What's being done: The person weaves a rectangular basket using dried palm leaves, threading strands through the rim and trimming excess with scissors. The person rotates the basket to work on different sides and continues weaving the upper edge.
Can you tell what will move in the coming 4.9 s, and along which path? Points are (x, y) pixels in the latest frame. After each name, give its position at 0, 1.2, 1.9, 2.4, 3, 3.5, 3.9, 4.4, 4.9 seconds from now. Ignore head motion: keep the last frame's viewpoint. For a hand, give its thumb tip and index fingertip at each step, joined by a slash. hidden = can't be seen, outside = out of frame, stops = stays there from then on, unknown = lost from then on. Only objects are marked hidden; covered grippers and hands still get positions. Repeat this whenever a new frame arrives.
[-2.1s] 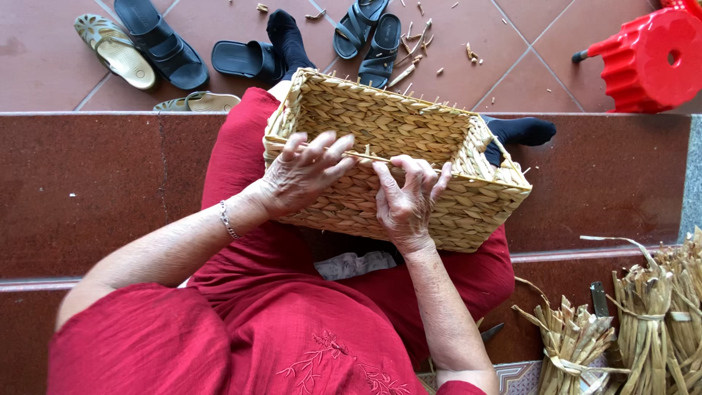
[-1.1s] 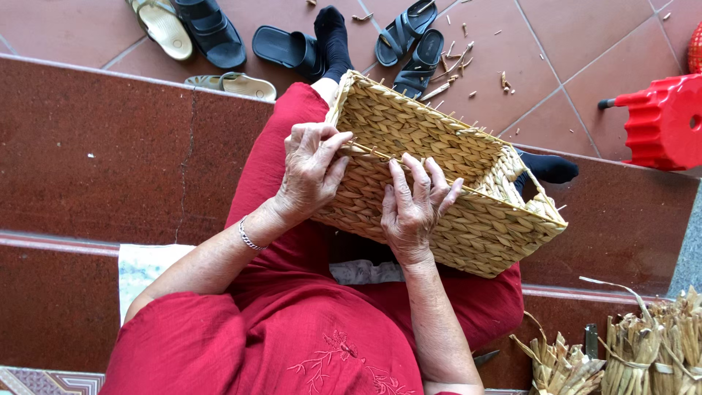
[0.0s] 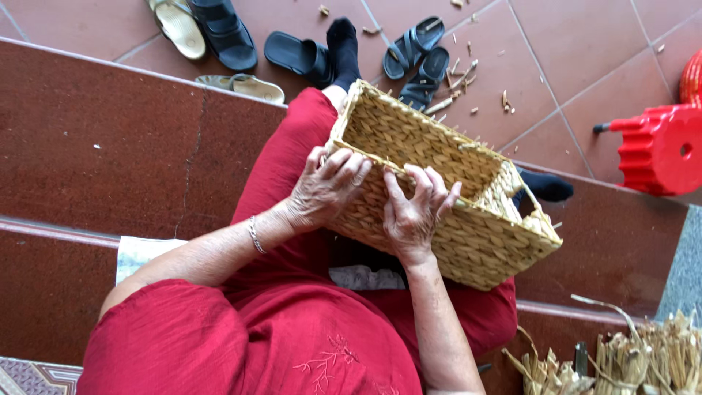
rectangular woven basket: (433, 187) (419, 193) (422, 188) (425, 189) (391, 180) (407, 234) (404, 235) stops
left hand: (356, 189)/(367, 159) (357, 148)/(356, 143) (338, 115)/(343, 109) (285, 110)/(294, 108) (323, 103)/(298, 50) (333, 218)/(333, 166) (335, 211)/(330, 157) (329, 215)/(326, 163) (330, 224)/(329, 171)
right hand: (393, 197)/(385, 174) (378, 162)/(386, 152) (459, 208)/(471, 199) (346, 160)/(359, 147) (538, 173)/(510, 203) (565, 241)/(521, 239) (497, 294)/(520, 292) (494, 289)/(504, 283) (488, 295)/(493, 286)

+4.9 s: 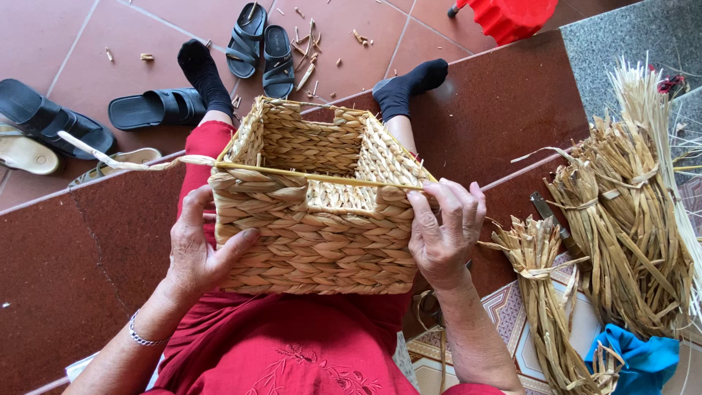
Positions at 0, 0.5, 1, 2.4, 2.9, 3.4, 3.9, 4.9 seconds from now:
rectangular woven basket: (316, 203) (338, 198) (339, 193) (349, 188) (375, 178) (398, 168) (362, 165) (305, 150)
left hand: (253, 231)/(221, 187) (284, 217)/(250, 176) (263, 201)/(235, 162) (218, 172)/(215, 160) (255, 173)/(250, 142) (380, 248)/(359, 166) (283, 208)/(241, 128) (167, 113)/(167, 91)
right hand: (416, 201)/(411, 191) (436, 186)/(431, 176) (427, 218)/(450, 173) (451, 196)/(467, 167) (463, 186)/(478, 158) (525, 171)/(515, 152) (447, 190)/(455, 159) (417, 110)/(427, 92)

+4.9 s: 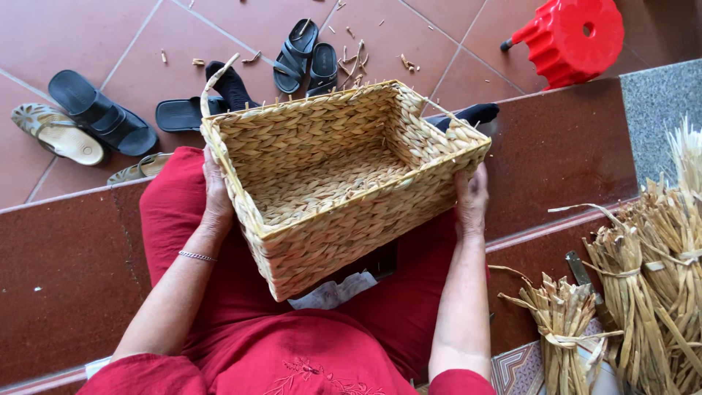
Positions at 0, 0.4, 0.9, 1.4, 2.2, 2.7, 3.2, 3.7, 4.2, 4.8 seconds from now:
rectangular woven basket: (340, 181) (348, 198) (329, 189) (308, 194) (388, 217) (364, 222) (359, 226) stops
left hand: (212, 132)/(215, 106) (240, 140)/(274, 137) (221, 163)/(211, 140) (204, 144)/(203, 139) (258, 127)/(276, 122) (253, 209)/(258, 194) (283, 221)/(283, 200) (299, 226)/(299, 208) (291, 237)/(294, 220) (284, 228)/(277, 215)
right hand: (461, 157)/(472, 136) (461, 192)/(475, 178) (430, 203)/(458, 183) (407, 240)/(424, 223) (325, 319)/(352, 277) (287, 319)/(285, 293) (339, 236)/(332, 221) (341, 234)/(328, 224) (325, 238)/(312, 224) (312, 263)/(306, 239)

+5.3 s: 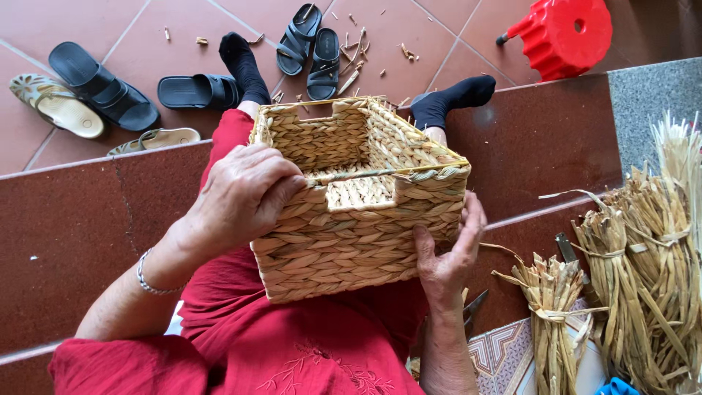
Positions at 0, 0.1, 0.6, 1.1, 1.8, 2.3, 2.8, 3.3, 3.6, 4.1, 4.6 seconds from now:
rectangular woven basket: (353, 203) (354, 203) (341, 209) (337, 205) (308, 185) (280, 164) (337, 205) stops
small tied bundle of dried leaves: (553, 329) (553, 329) (553, 329) (553, 329) (553, 329) (553, 329) (547, 347) (531, 303) (526, 286) (533, 299) (562, 343)
left hand: (304, 185)/(295, 180) (302, 183)/(293, 178) (379, 182)/(378, 172) (368, 193)/(383, 169) (284, 119)/(285, 113) (254, 103)/(250, 95) (333, 190)/(341, 186) (445, 308)/(450, 295) (478, 282)/(468, 265) (426, 306)/(419, 300) (406, 158)/(411, 135)
right hand: (419, 228)/(474, 198) (416, 225)/(470, 197) (405, 226)/(460, 199) (395, 225)/(452, 200) (353, 200)/(416, 173) (468, 231)/(501, 227) (503, 307)/(524, 312) (523, 268)/(514, 265) (515, 264)/(507, 258) (559, 274)/(558, 266) (578, 303)/(609, 310)

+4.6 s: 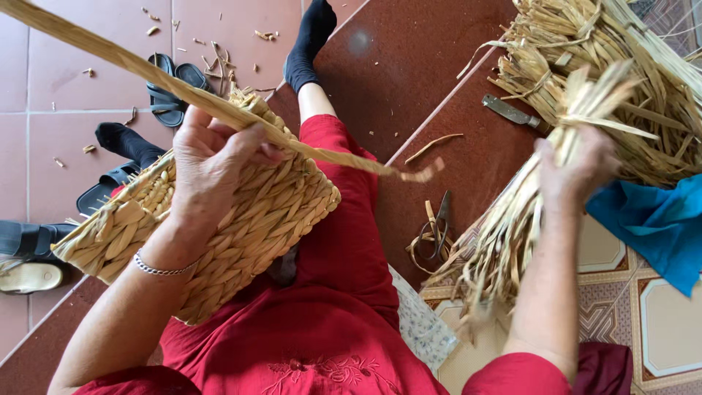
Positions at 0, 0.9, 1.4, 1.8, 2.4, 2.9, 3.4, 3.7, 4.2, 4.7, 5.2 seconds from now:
long dried leaf strand: (225, 112) (210, 139) (211, 144) (279, 158) (340, 172) (350, 185) (338, 165) (341, 172) (344, 205) stops
left hand: (260, 127)/(251, 105) outside outside (219, 138)/(213, 131) (337, 163)/(328, 139) (322, 146)/(327, 139) (320, 143)/(317, 137) (325, 154)/(318, 145) (316, 161)/(321, 155) (324, 150)/(326, 141) (315, 151)/(317, 142)
right hand: (542, 142)/(571, 129) (445, 146)/(437, 144) (455, 144)/(451, 159) (425, 124)/(430, 113) (314, 136)/(316, 119) (331, 134)/(338, 120) (329, 141)/(327, 134) (331, 146)/(329, 143) (351, 146)/(338, 145) (348, 143)/(341, 142) (326, 153)/(326, 143)

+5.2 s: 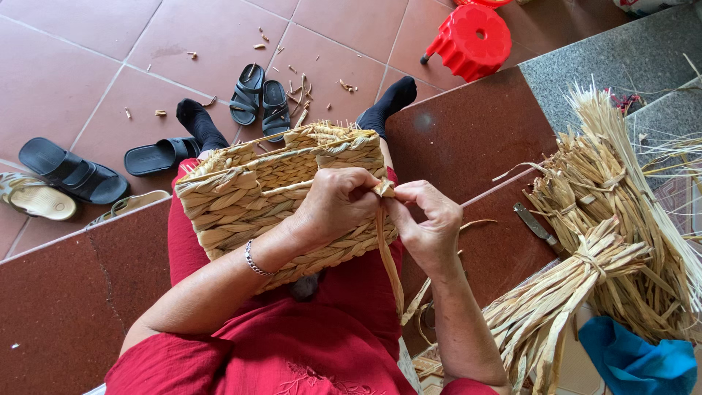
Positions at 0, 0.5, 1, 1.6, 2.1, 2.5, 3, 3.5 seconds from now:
long dried leaf strand: (386, 252) (391, 187) (227, 175) (292, 291) (292, 293) (288, 251) (318, 254) (328, 258)
thin split strip of dried leaf: hidden (453, 184) (474, 242) (432, 296) (449, 307) (490, 271) (445, 269) (445, 269)
left hand: (376, 193)/(379, 186) (344, 149)/(342, 149) (21, 120)/(37, 124) (224, 256)/(227, 225) (317, 302)/(325, 287) (286, 260)/(288, 256) (316, 256)/(319, 255) (330, 261)/(329, 274)
right hand: (387, 198)/(391, 190) (470, 187)/(455, 188) (583, 274)/(574, 268) (425, 288)/(430, 280) (414, 286)/(411, 285) (517, 283)/(519, 290) (364, 276)/(350, 260) (358, 247)/(352, 240)

